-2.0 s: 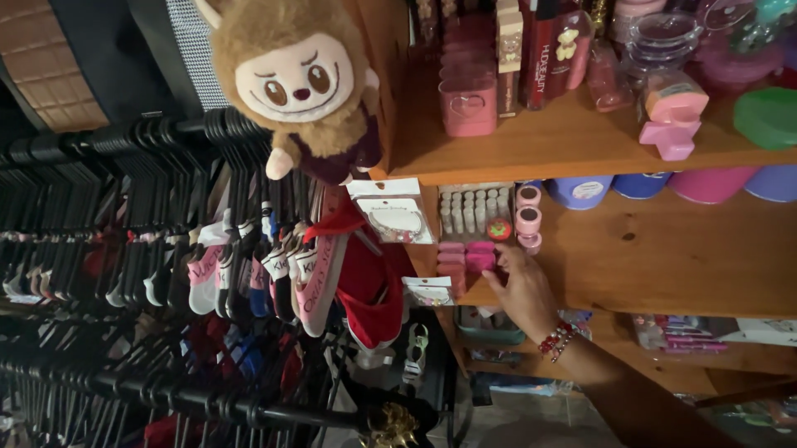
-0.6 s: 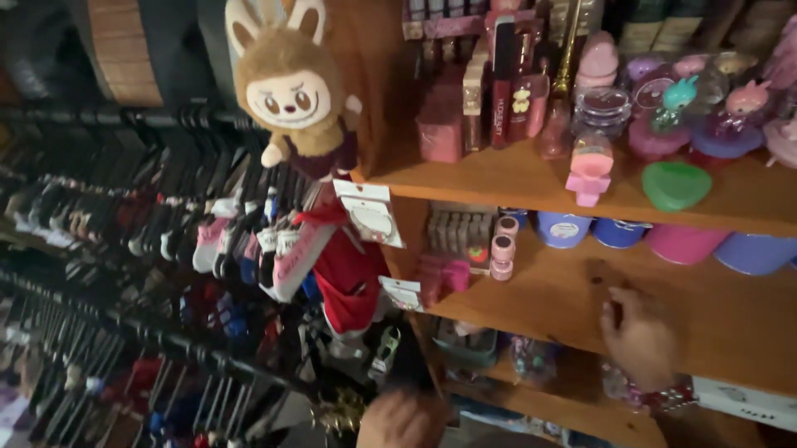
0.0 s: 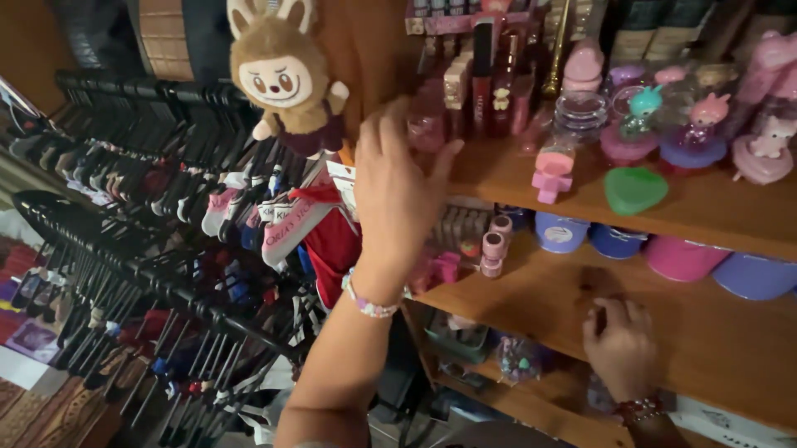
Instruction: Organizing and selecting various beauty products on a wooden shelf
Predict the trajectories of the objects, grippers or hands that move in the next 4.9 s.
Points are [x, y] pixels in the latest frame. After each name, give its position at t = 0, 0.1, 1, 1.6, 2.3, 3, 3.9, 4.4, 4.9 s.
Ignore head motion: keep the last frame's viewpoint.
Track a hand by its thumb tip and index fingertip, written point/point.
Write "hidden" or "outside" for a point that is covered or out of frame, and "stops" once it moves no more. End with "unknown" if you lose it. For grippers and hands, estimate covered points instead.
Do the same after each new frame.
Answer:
dusty pink heart compact: [426, 131] [426, 130] [449, 302] [442, 287] [442, 278] stops
left hand: [456, 143]/[402, 100] [454, 138]/[389, 95] [466, 316]/[433, 285] [463, 298]/[438, 290] [456, 303]/[456, 280] [452, 281]/[447, 271] [465, 322]/[465, 309] [432, 247]/[442, 243] [421, 120]/[417, 76]

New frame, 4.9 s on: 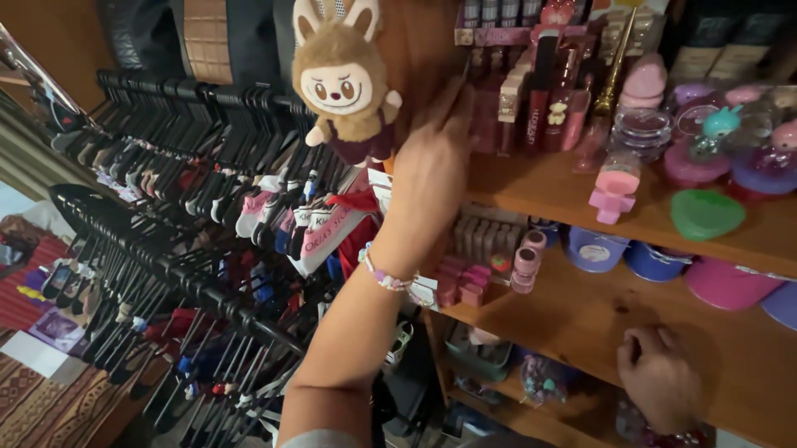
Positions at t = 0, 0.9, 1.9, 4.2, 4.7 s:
dusty pink heart compact: [482, 132] [477, 235] [470, 329] [461, 294] [461, 294]
left hand: [465, 134]/[464, 90] [459, 257]/[444, 245] [453, 368]/[442, 330] unknown
right hand: [634, 341]/[632, 335] [630, 342]/[627, 339] [481, 340]/[485, 332] [599, 333]/[625, 353] [600, 337]/[625, 360]

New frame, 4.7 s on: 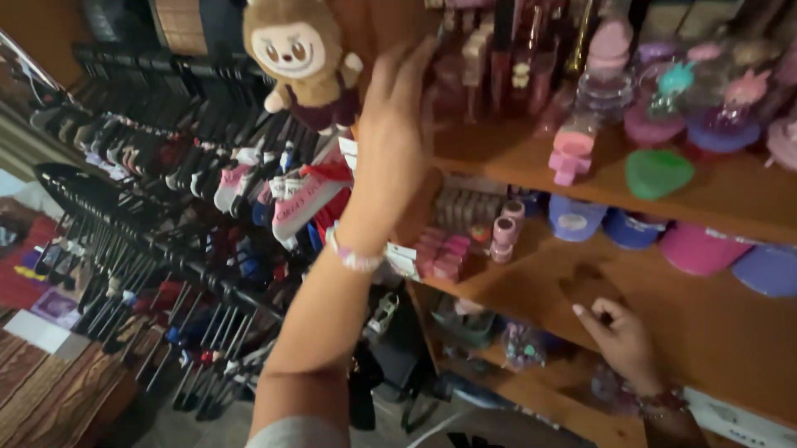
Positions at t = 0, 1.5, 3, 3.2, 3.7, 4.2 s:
rose pink heart compact: [447, 97] [467, 274] [481, 266] [481, 259] [481, 253] [481, 252]
left hand: [425, 89]/[430, 43] [451, 284]/[457, 284] [450, 367]/[457, 360] [438, 362]/[446, 355] stops
right hand: [579, 309]/[602, 330] [575, 313]/[589, 330] [476, 273]/[493, 262] [476, 267]/[492, 252] [479, 263]/[491, 247] [478, 262]/[493, 249]

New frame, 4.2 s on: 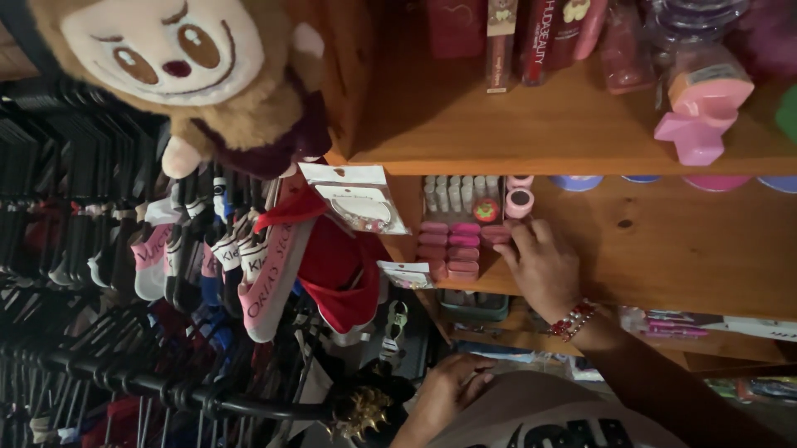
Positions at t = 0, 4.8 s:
deep pink heart compact: [456, 29] [511, 264]
right hand: [498, 247]/[512, 229] [519, 271]/[509, 259]

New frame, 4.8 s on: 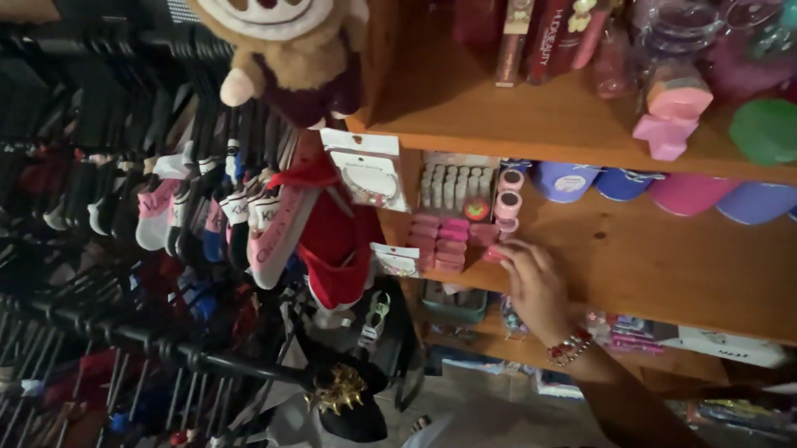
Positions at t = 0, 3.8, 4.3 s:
right hand: [503, 259]/[495, 247] [482, 266]/[506, 256] [561, 261]/[568, 253]

